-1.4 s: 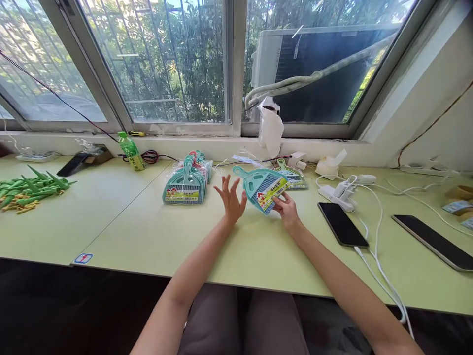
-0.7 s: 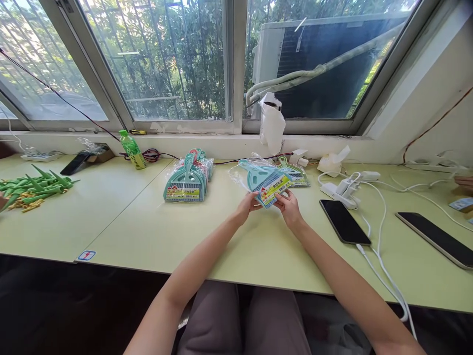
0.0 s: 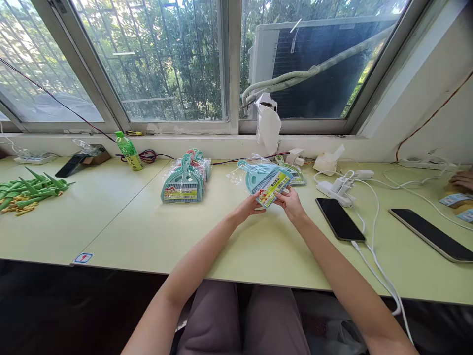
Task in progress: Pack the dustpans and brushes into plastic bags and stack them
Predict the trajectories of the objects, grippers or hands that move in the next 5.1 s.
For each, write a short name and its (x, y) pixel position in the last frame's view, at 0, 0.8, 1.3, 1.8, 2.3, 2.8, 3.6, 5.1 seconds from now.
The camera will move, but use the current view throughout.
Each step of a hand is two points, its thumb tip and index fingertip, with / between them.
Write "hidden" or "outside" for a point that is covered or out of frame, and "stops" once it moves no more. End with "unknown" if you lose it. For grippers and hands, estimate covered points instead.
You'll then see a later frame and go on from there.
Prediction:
blue dustpan and brush set: (265, 182) (263, 186) (269, 186) (273, 183) (278, 182) (268, 185) (265, 184) (270, 182)
clear plastic bag: (256, 179) (255, 182) (263, 183) (269, 181) (276, 180) (267, 184) (263, 183) (270, 182)
left hand: (260, 192)/(267, 194) (261, 198)/(251, 188) (268, 202)/(255, 184) (269, 200)/(264, 193) (271, 199)/(271, 198) (266, 198)/(257, 191) (262, 195)/(253, 188) (268, 200)/(262, 196)
right hand: (274, 192)/(281, 186) (271, 193)/(277, 190) (277, 189)/(281, 189) (282, 188)/(287, 188) (287, 187)/(291, 186) (281, 187)/(282, 188) (272, 193)/(277, 187) (274, 193)/(279, 187)

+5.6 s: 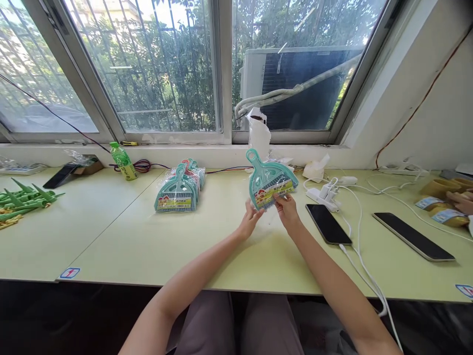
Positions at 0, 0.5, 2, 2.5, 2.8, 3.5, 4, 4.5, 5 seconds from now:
blue dustpan and brush set: (271, 182) (262, 187) (259, 188) (261, 190) (260, 189) (264, 188) (263, 189) (262, 190) (254, 190)
clear plastic bag: (271, 182) (262, 187) (259, 189) (261, 191) (260, 190) (264, 190) (263, 191) (263, 192) (254, 193)
left hand: (263, 208)/(258, 198) (256, 203)/(248, 192) (256, 202)/(248, 197) (258, 203)/(249, 196) (257, 204)/(248, 195) (259, 206)/(254, 199) (260, 206)/(253, 198) (259, 207)/(253, 200) (245, 202)/(242, 197)
right hand: (274, 195)/(280, 191) (268, 196)/(273, 193) (266, 200)/(271, 187) (269, 202)/(271, 188) (268, 200)/(272, 189) (269, 200)/(275, 188) (268, 201)/(273, 190) (268, 202)/(272, 192) (268, 199)/(267, 191)

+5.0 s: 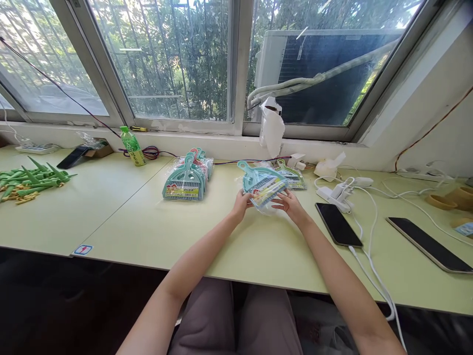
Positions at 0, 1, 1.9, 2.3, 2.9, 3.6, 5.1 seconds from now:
blue dustpan and brush set: (263, 184) (255, 190) (261, 190) (263, 191) (270, 185) (267, 186) (257, 192)
left hand: (253, 196)/(251, 190) (244, 194)/(249, 191) (251, 205)/(254, 193) (256, 208)/(256, 197) (262, 197)/(254, 177) (255, 196)/(242, 177) (263, 208)/(272, 204)
right hand: (278, 194)/(277, 186) (279, 191)/(277, 192) (277, 194)/(281, 184) (279, 195)/(280, 190) (287, 193)/(289, 192) (283, 193)/(287, 193) (271, 198)/(271, 200)

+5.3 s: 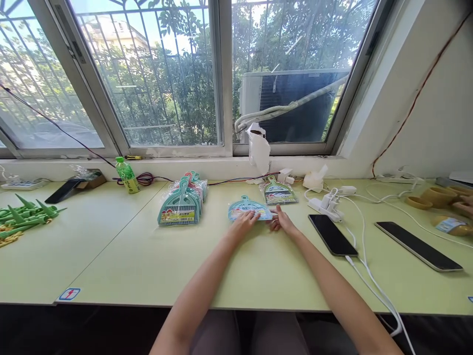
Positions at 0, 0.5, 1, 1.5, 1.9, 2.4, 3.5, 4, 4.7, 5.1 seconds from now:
blue dustpan and brush set: (248, 209) (230, 203) (224, 200) (223, 199) (223, 194) stops
clear plastic bag: (248, 209) (230, 203) (224, 200) (223, 199) (223, 194) stops
green dustpan: (279, 193) (279, 193) (279, 193) (273, 193) (270, 195) (264, 212) (262, 217) (256, 220) (240, 218) (244, 213)
green brush with grey bristles: (279, 192) (279, 192) (279, 192) (273, 192) (270, 194) (264, 211) (262, 216) (256, 219) (240, 216) (245, 211)
clear plastic bag: (279, 194) (279, 194) (279, 194) (273, 194) (270, 196) (264, 213) (261, 218) (256, 221) (242, 218) (247, 212)
yellow-green label card: (280, 198) (280, 198) (280, 198) (270, 198) (264, 200) (263, 216) (267, 219) (261, 226) (238, 225) (242, 226)
left hand: (254, 223)/(261, 216) (231, 214)/(239, 207) (225, 212)/(228, 205) (229, 213)/(229, 206) (231, 213)/(230, 204) (231, 213)/(231, 205) (231, 206)/(236, 198) (246, 216)/(244, 210) (238, 214)/(232, 204) (241, 214)/(240, 203)
right hand: (273, 205)/(265, 215) (279, 206)/(274, 212) (295, 203)/(296, 198) (293, 203)/(297, 198) (295, 206)/(295, 203) (290, 217)/(289, 209) (278, 211)/(274, 209) (271, 211)/(268, 207) (254, 220)/(251, 222) (260, 213)/(261, 222)

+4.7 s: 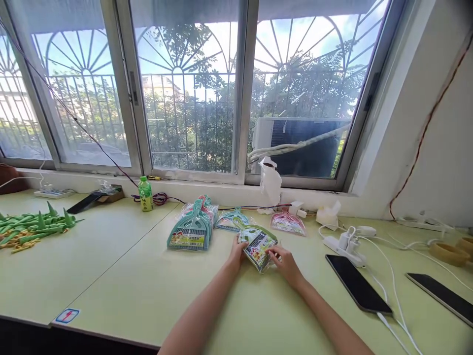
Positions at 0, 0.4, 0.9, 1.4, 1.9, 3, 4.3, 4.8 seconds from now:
green dustpan: (258, 246) (263, 239) (265, 243) (271, 242) (269, 248) (283, 239) (268, 246) (260, 250)
green brush with grey bristles: (258, 244) (263, 237) (265, 240) (272, 240) (272, 248) (284, 240) (269, 245) (260, 252)
clear plastic bag: (258, 247) (263, 240) (264, 244) (264, 241) (245, 234) (201, 219) (196, 236) (196, 236)
yellow-green label card: (260, 250) (267, 249) (270, 249) (278, 249) (281, 251) (295, 241) (288, 250) (315, 247)
left hand: (250, 243)/(243, 232) (254, 243)/(253, 231) (251, 236)/(260, 240) (255, 236)/(260, 243) (234, 226)/(236, 224) (201, 224)/(195, 219) (254, 240)/(253, 237) (246, 237)/(247, 234)
right hand: (268, 252)/(264, 254) (274, 245)/(274, 256) (278, 245)/(278, 241) (283, 244)/(286, 241) (283, 242)/(286, 234) (297, 240)/(302, 238) (282, 246)/(284, 245) (315, 244)/(313, 244)

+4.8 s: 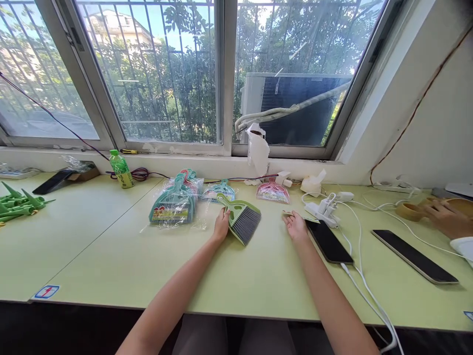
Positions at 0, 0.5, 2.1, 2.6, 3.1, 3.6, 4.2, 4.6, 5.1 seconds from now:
green dustpan: (243, 220) (251, 227) (248, 228) (248, 231) (263, 241) (261, 245) (266, 244) (256, 226) (262, 225)
green brush with grey bristles: (244, 221) (252, 228) (297, 215) (287, 239) (276, 239) (264, 248) (268, 247) (257, 227) (264, 225)
yellow-green label card: (292, 216) (299, 215) (299, 215) (299, 215) (299, 215) (299, 215) (299, 215) (307, 212) (279, 212)
left hand: (229, 209)/(231, 206) (240, 215)/(240, 210) (233, 215)/(236, 219) (233, 216)/(231, 224) (246, 224)/(246, 235) (240, 226)/(251, 221) (244, 231)/(251, 231) (236, 214)/(240, 203) (244, 215)/(221, 204)
right hand: (296, 212)/(294, 212) (259, 217)/(260, 216) (296, 201)/(292, 205) (282, 226)/(286, 226) (268, 223)/(273, 223) (253, 231)/(257, 231) (253, 233)/(256, 232) (290, 213)/(289, 206) (280, 217)/(276, 212)

